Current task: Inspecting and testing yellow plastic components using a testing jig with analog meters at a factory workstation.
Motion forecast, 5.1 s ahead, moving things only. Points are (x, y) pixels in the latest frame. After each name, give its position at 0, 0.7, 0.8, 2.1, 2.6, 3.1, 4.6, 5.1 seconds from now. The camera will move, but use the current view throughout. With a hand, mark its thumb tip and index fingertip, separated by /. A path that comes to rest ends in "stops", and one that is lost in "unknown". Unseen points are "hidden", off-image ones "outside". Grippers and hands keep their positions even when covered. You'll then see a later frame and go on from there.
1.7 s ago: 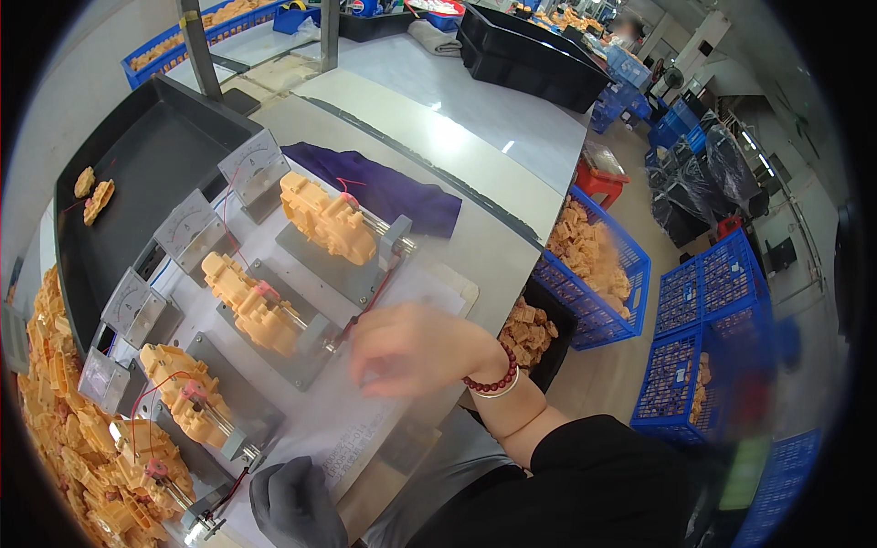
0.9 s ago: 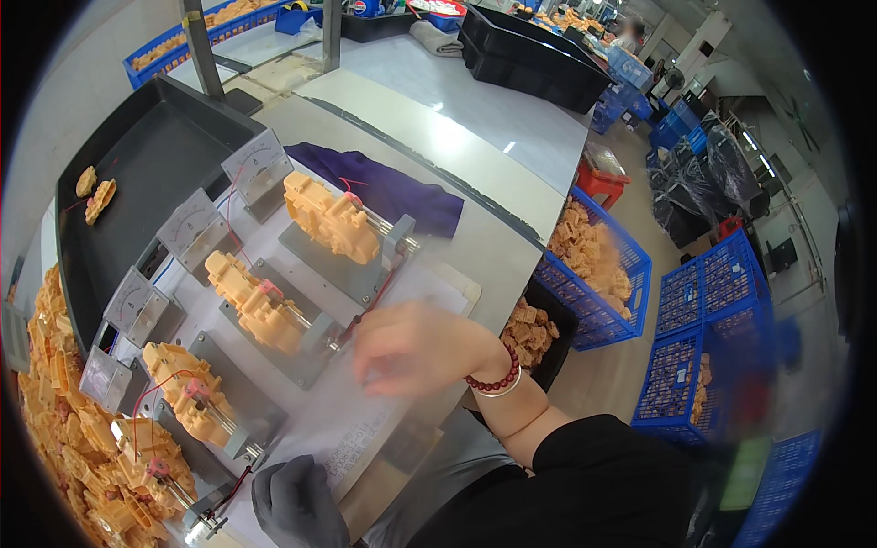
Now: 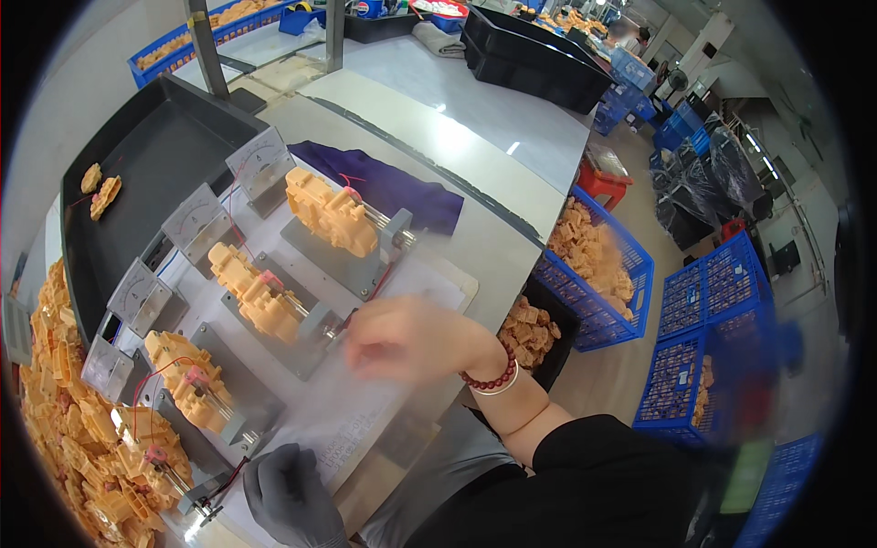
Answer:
yellow gearbox with pink gear: hidden hidden hidden hidden hidden hidden outside (197, 547)
left hand: (301, 455)/(290, 454) (245, 507)/(228, 499) (247, 508)/(228, 500) (261, 498)/(257, 495) (243, 495)/(229, 494) outside outside unknown
right hand: (366, 378)/(367, 365) (419, 307)/(423, 289) (418, 304)/(422, 286) outside outside outside (376, 348)/(378, 344) (383, 336)/(388, 332)

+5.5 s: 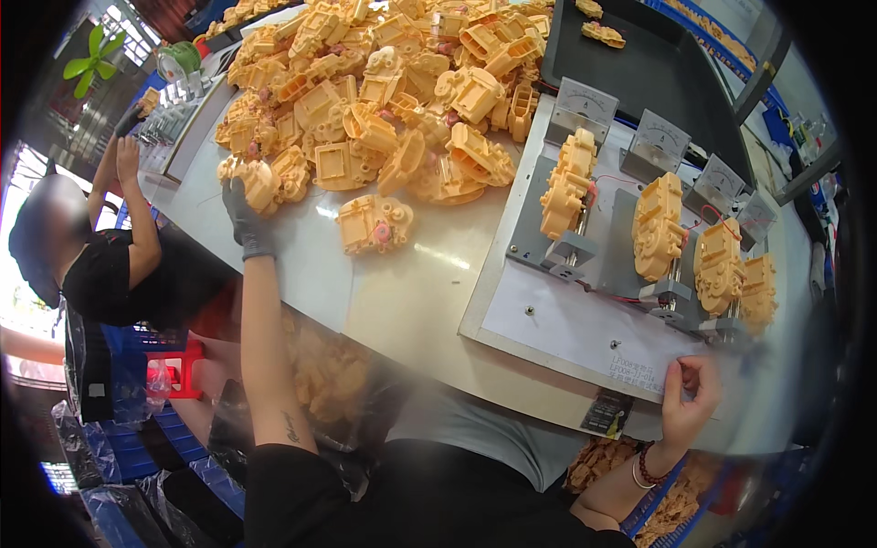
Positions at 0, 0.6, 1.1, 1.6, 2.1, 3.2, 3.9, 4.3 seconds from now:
left hand: (233, 182)/(232, 174) (455, 292)/(453, 260) (546, 314)/(542, 309) (585, 347)/(591, 338) (494, 309)/(494, 304) (508, 295)/(486, 289) (512, 294)/(488, 286) (522, 301)/(490, 293)
right hand: (676, 365)/(683, 367) (674, 362)/(679, 364) (714, 383)/(721, 379) (703, 399)/(712, 398) (612, 356)/(624, 344) (594, 345)/(610, 338) stops

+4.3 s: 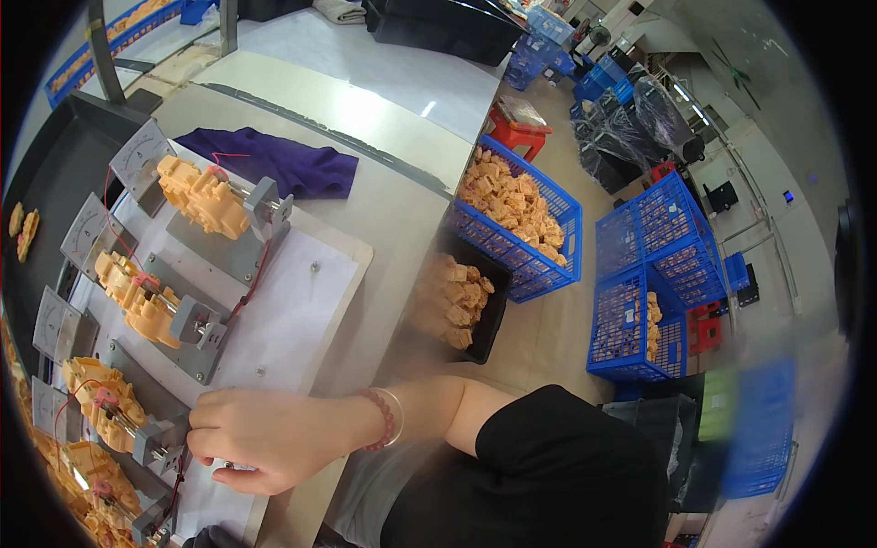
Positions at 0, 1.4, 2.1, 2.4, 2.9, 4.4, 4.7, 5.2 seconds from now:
left hand: (210, 519)/(210, 538) (201, 523)/(194, 527) outside (105, 496)/(89, 465) (222, 521)/(216, 528) (228, 537)/(214, 534) (225, 537)/(210, 531) outside/(196, 542)
right hand: (230, 478)/(225, 460) (228, 472)/(226, 457) outside/(163, 517) outside/(149, 521) (238, 522)/(200, 520) (251, 529)/(234, 532) (252, 528)/(234, 530) (224, 547)/(163, 525)

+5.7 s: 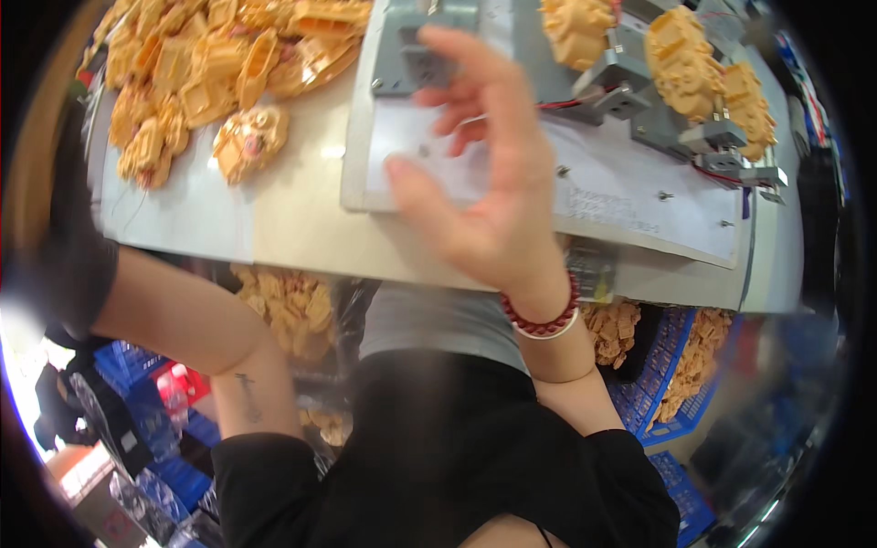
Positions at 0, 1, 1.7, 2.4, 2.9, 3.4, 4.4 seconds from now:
yellow plastic gearbox: (578, 25) (578, 25) (578, 25) (578, 25) (578, 25) (597, 27) (769, 435)
left hand: (149, 195)/(159, 175) (467, 193)/(468, 179) (473, 195)/(473, 169) (475, 185)/(476, 163) (472, 177)/(471, 163) (572, 59)/(581, 24) (770, 440)/(789, 427)
right hand: (428, 170)/(450, 63) (576, 203)/(582, 199) (571, 205)/(577, 199) (571, 193)/(577, 184) (571, 195)/(579, 187) (551, 184)/(603, 119) (532, 232)/(549, 165)

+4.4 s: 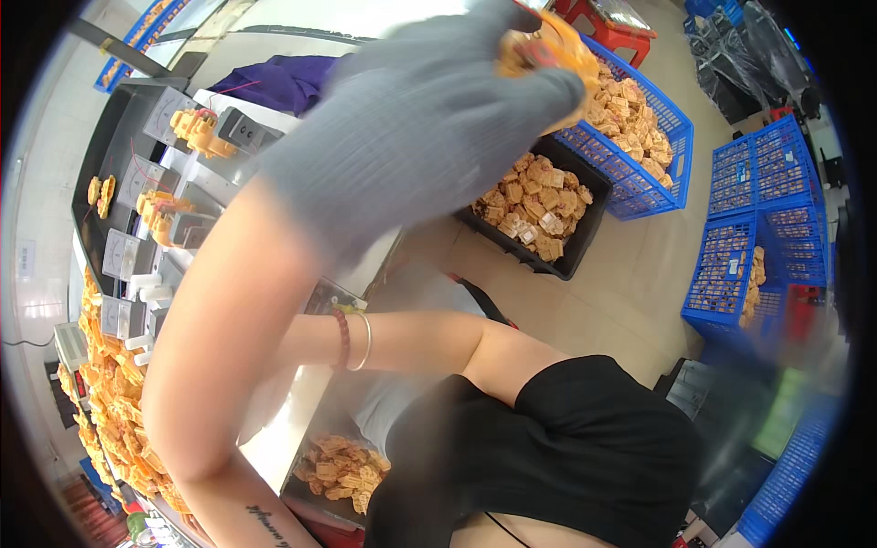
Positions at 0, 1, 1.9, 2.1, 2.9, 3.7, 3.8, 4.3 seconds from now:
left hand: (511, 94)/(519, 34) (230, 394)/(226, 388) (231, 391)/(223, 384) unknown
right hand: (218, 408)/(190, 390) (283, 256)/(278, 255) (287, 254)/(272, 254) (286, 257)/(271, 254) (280, 254)/(268, 248) (280, 258)/(274, 251) (269, 273)/(269, 265) (260, 269)/(271, 260)

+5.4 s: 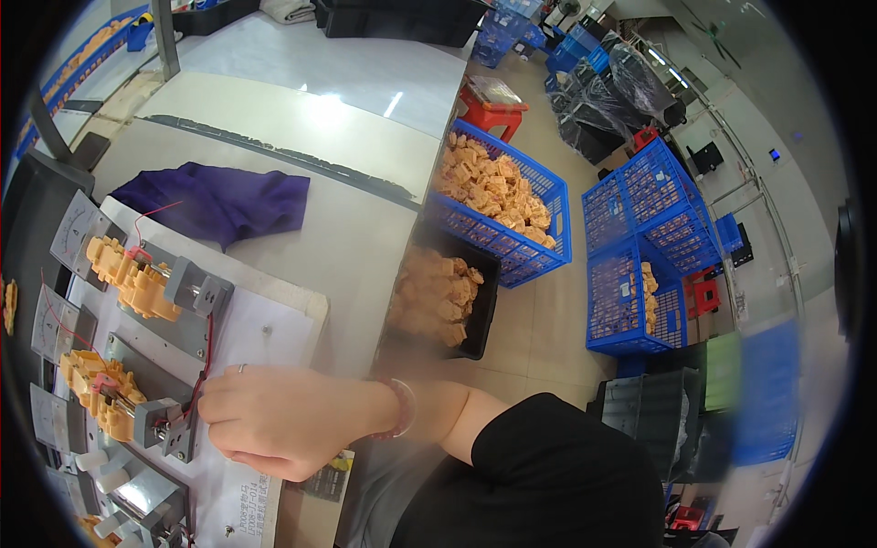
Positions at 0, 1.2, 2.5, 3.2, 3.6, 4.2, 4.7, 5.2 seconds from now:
yellow plastic gearbox: (103, 392) (103, 392) (34, 373) hidden hidden hidden hidden hidden
left hand: outside outside (29, 376)/(32, 349) (347, 435)/(330, 297) outside outside stops
right hand: (240, 455)/(247, 446) (232, 449)/(238, 438) (239, 462)/(191, 442) (247, 462)/(211, 443) (277, 323)/(270, 321) (288, 319)/(284, 317) (286, 315)/(278, 307) (277, 311)/(273, 290)

